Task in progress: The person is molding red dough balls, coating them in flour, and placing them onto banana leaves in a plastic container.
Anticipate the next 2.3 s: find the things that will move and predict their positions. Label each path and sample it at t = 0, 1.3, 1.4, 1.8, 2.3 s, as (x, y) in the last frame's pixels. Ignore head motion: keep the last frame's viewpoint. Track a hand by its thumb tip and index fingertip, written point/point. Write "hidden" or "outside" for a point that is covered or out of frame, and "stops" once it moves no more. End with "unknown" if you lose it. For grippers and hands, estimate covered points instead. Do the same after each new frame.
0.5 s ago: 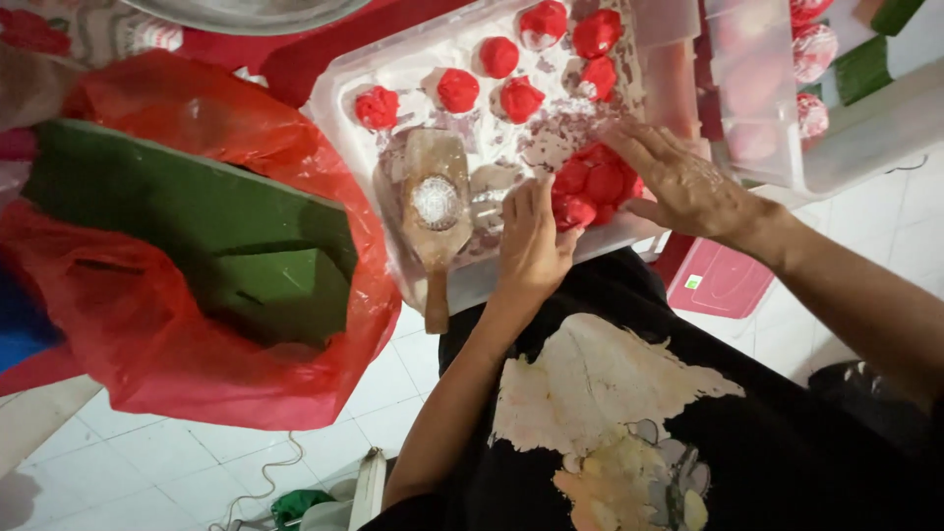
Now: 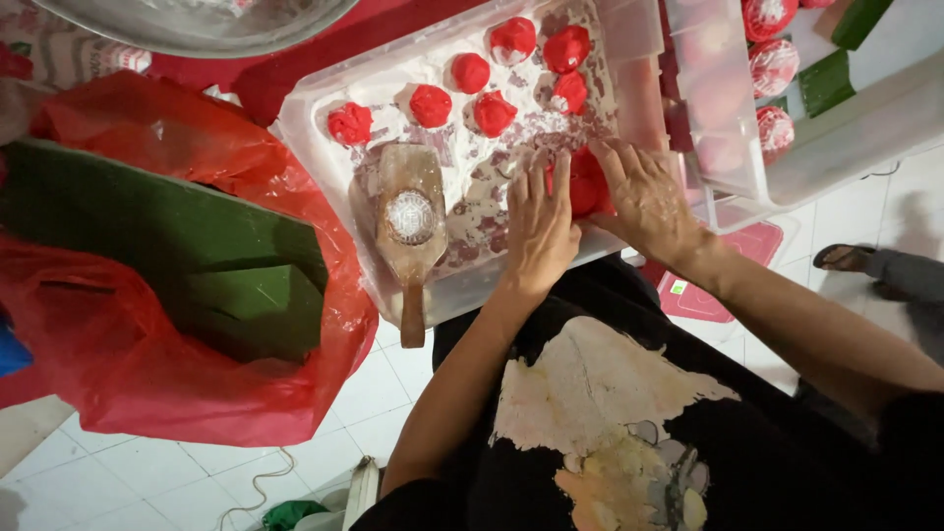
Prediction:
cluster of red dough pieces: (584, 183) (573, 196) (572, 198) (573, 182) (567, 221)
left hand: (571, 228)/(565, 153) (576, 233)/(546, 156) (576, 232)/(547, 154) (574, 233)/(547, 152) (539, 230)/(511, 161)
right hand: (591, 223)/(588, 143) (571, 216)/(550, 182) (567, 214)/(549, 180) (571, 205)/(552, 184) (572, 226)/(542, 181)

